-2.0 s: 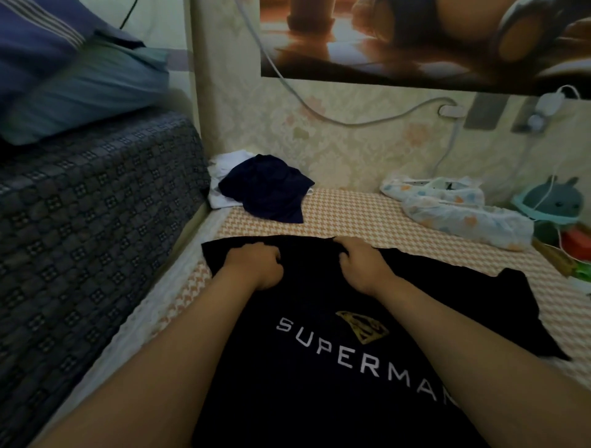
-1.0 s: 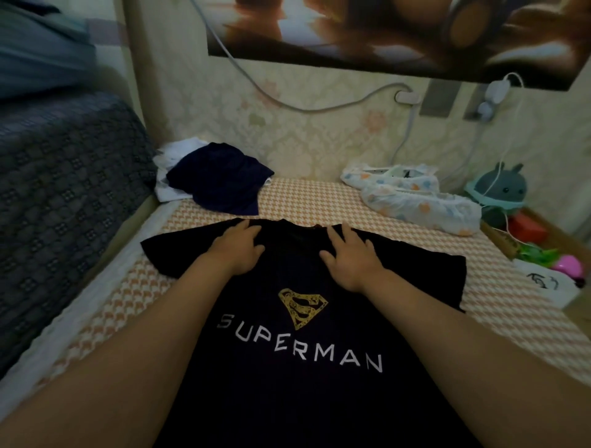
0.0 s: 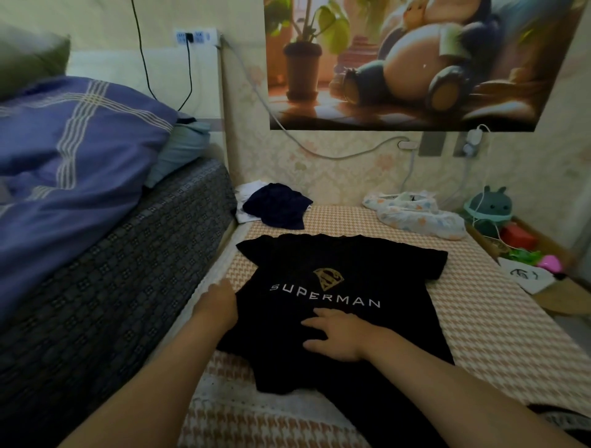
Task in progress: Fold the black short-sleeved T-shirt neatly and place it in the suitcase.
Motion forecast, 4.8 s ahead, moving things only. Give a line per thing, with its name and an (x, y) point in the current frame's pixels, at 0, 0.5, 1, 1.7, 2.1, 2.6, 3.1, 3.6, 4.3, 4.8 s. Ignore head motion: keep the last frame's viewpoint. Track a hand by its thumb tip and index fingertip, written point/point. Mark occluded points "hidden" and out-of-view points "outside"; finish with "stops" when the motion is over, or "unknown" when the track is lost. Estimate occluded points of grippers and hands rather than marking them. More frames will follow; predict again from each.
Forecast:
black Superman T-shirt: (337, 312) (336, 327) (349, 324) (335, 301) (341, 278) (339, 260) (345, 268) (341, 285) (343, 290) (348, 299)
left hand: (230, 302)/(224, 287) (305, 436)/(319, 374) (344, 380)/(343, 378) (338, 338)/(340, 307) (305, 269)/(301, 266) (319, 289)/(330, 274) (308, 282)/(319, 280) (384, 327)/(382, 308) (382, 297)/(387, 302) (315, 262)/(326, 257)
right hand: (304, 343)/(302, 317) (398, 363)/(375, 335) (430, 383)/(427, 388) (375, 339)/(370, 335) (402, 258)/(408, 271) (371, 281)/(367, 258) (404, 297)/(390, 295) (432, 304)/(437, 290) (419, 297)/(413, 286) (416, 245)/(418, 253)

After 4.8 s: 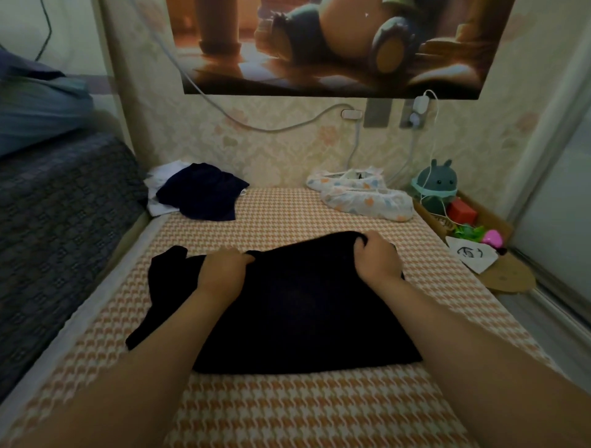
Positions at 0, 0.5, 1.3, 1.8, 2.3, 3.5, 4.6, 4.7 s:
black Superman T-shirt: (282, 309) (288, 308) (273, 304) (282, 308) (281, 316) (271, 319) (278, 309) (282, 310)
left hand: (239, 266)/(254, 257) (267, 265)/(272, 242) (317, 331)/(318, 331) (191, 319)/(195, 306) (145, 324)/(136, 325) (158, 257)/(170, 253) (178, 287)/(183, 265) (180, 309)/(181, 285)
right hand: (360, 235)/(363, 244) (359, 260)/(376, 244) (421, 331)/(403, 324) (280, 348)/(269, 320) (215, 374)/(214, 320) (280, 251)/(282, 246) (203, 288)/(211, 258) (207, 295)/(217, 264)

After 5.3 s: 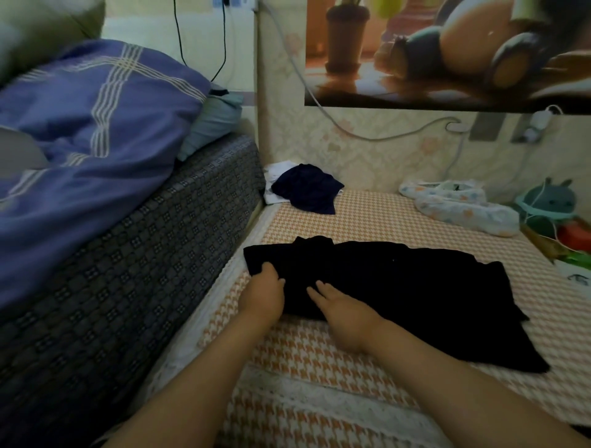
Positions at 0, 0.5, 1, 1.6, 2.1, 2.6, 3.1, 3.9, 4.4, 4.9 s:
black Superman T-shirt: (388, 296) (378, 296) (376, 295) (374, 297) (379, 295) (400, 299) (359, 299) (346, 297) (340, 294) (340, 293)
left hand: (280, 275)/(272, 279) (354, 299)/(360, 278) (471, 328)/(470, 301) (545, 339)/(533, 331) (508, 279)/(534, 272) (459, 250)/(465, 247) (358, 259)/(364, 261) (358, 250)/(365, 246) (371, 282)/(376, 278) (385, 319)/(386, 289)
right hand: (328, 324)/(308, 283) (382, 304)/(373, 286) (514, 300)/(498, 294) (543, 315)/(543, 306) (509, 299)/(516, 302) (496, 285)/(499, 285) (407, 282)/(398, 274) (389, 287)/(389, 268) (424, 344)/(385, 300) (386, 296)/(387, 295)

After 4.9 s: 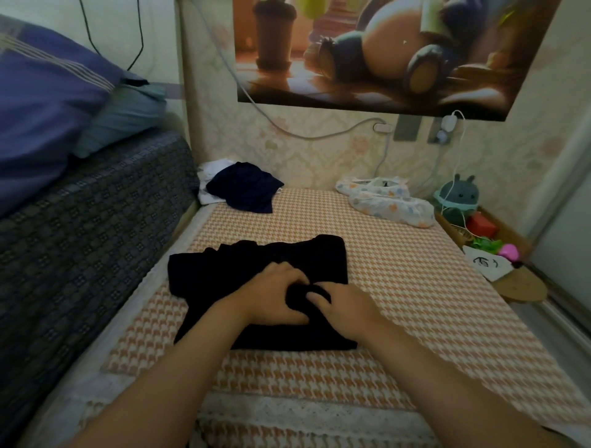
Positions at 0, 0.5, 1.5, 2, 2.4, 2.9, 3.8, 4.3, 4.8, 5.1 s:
black Superman T-shirt: (263, 294) (268, 294) (275, 300) (272, 301) (269, 297) (265, 295) (271, 302) (268, 299) (279, 302) (312, 295)
left hand: (306, 315)/(309, 285) (285, 323)/(305, 334) (295, 261)/(297, 247) (299, 297)/(288, 273) (184, 274)/(173, 280) (183, 279)/(168, 277) (222, 290)/(220, 288) (214, 296)/(198, 308) (227, 280)/(217, 284) (310, 280)/(307, 268)
right hand: (308, 292)/(311, 291) (335, 342)/(322, 329) (298, 264)/(305, 245) (294, 276)/(292, 256) (224, 278)/(220, 262) (193, 259)/(182, 248) (255, 257)/(248, 267) (226, 267)/(200, 257) (265, 242)/(254, 240) (330, 241)/(313, 238)

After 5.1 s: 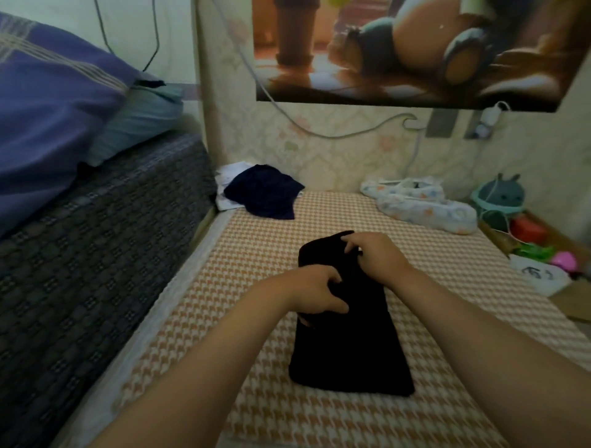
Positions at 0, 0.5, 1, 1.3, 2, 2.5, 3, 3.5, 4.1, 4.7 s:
black Superman T-shirt: (349, 319) (351, 320) (351, 321) (352, 321) (352, 320) (353, 304) (353, 287) (345, 285) (352, 307) (356, 306)
left hand: (350, 305)/(344, 289) (344, 313)/(338, 283) (338, 277)/(333, 253) (338, 281)/(332, 257) (352, 399)/(344, 329) (331, 338)/(342, 331) (326, 277)/(324, 255) (339, 319)/(334, 277) (322, 287)/(318, 291) (351, 296)/(346, 271)
right hand: (366, 255)/(347, 251) (362, 278)/(366, 269) (377, 274)/(369, 259) (368, 281)/(365, 256) (360, 376)/(355, 320) (389, 361)/(359, 323) (379, 282)/(377, 284) (361, 322)/(359, 280) (388, 304)/(387, 307) (370, 286)/(359, 261)

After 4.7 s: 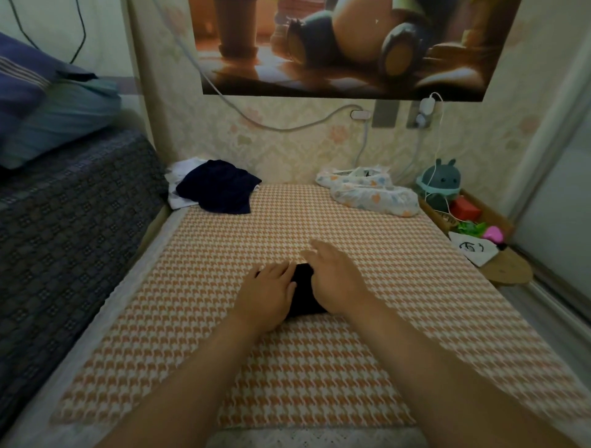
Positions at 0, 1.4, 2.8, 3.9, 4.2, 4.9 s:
black Superman T-shirt: (303, 290) (371, 312) (439, 327) outside outside outside
left hand: (294, 282)/(293, 259) (373, 298)/(370, 272) (431, 326)/(436, 299) outside outside outside
right hand: (315, 271)/(305, 248) (370, 336)/(360, 296) (466, 337)/(450, 311) outside outside outside

